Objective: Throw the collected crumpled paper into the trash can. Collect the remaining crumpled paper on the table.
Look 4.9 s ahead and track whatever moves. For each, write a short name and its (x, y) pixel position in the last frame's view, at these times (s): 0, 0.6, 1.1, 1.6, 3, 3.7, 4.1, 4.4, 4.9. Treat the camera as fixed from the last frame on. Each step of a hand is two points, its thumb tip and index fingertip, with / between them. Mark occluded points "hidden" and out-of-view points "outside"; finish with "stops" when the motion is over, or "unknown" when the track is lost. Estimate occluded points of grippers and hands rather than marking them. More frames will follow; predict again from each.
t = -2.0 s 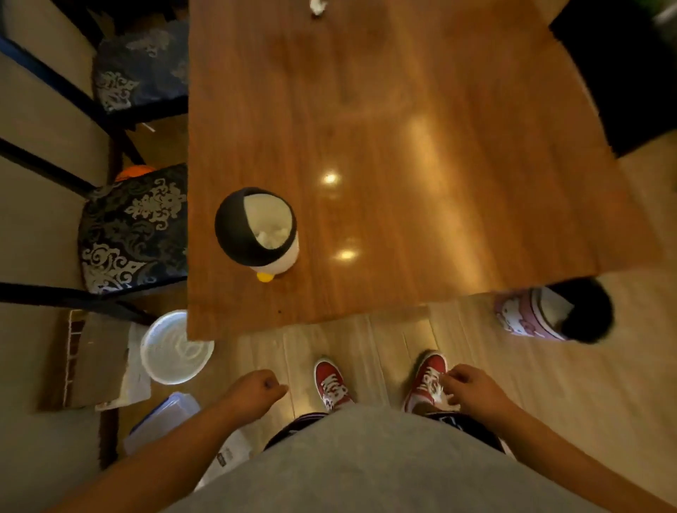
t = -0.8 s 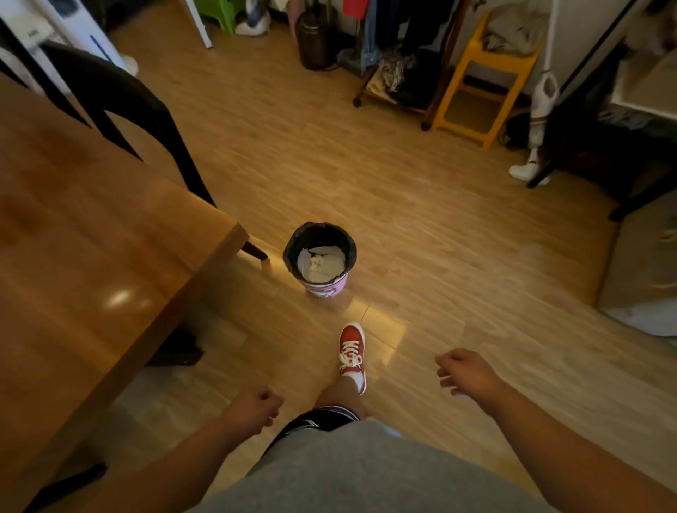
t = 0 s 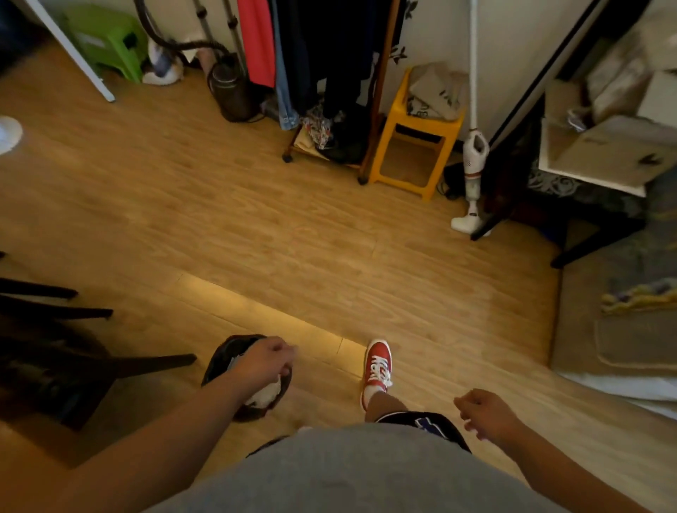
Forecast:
left hand: (296, 346)/(292, 362) (262, 316)/(259, 325) (192, 224)/(192, 233) (140, 146)/(147, 155) outside outside outside outside outside
right hand: (457, 402)/(463, 415) (375, 229)/(382, 234) (298, 151)/(307, 154) (257, 109)/(263, 107) outside outside outside outside outside

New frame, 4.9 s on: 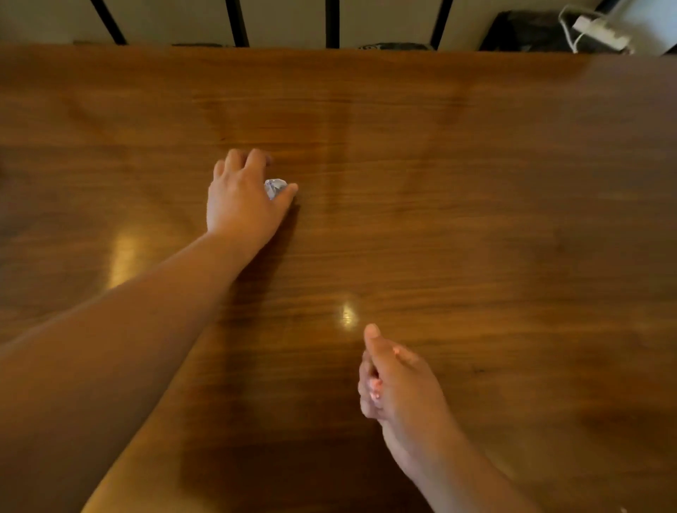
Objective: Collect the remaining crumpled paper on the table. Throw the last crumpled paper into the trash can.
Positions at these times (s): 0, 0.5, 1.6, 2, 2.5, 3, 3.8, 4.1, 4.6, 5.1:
white crumpled paper: (274, 189) hidden outside hidden hidden hidden hidden hidden hidden hidden
pink crumpled paper: (376, 390) (420, 342) outside hidden hidden hidden hidden hidden hidden hidden
left hand: (294, 183)/(269, 164) (299, 205)/(294, 223) outside unknown
right hand: (372, 329)/(372, 375) (430, 294)/(420, 318) outside unknown

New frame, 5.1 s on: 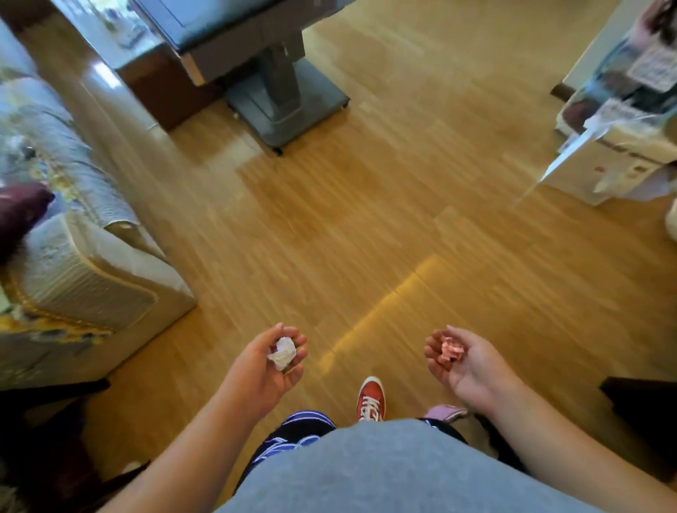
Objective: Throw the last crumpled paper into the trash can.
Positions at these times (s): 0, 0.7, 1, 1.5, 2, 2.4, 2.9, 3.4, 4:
white crumpled paper: (282, 353) (373, 164) (523, 149) (642, 130) outside outside outside outside hidden
pink crumpled paper: (452, 349) (501, 221) (598, 276) outside outside outside outside hidden hidden
left hand: (286, 327)/(298, 333) (384, 150)/(388, 157) (540, 145)/(543, 147) (658, 126)/(665, 132) outside outside outside outside outside
right hand: (443, 329)/(433, 336) (503, 208)/(491, 206) (608, 265)/(590, 259) outside outside outside outside outside outside

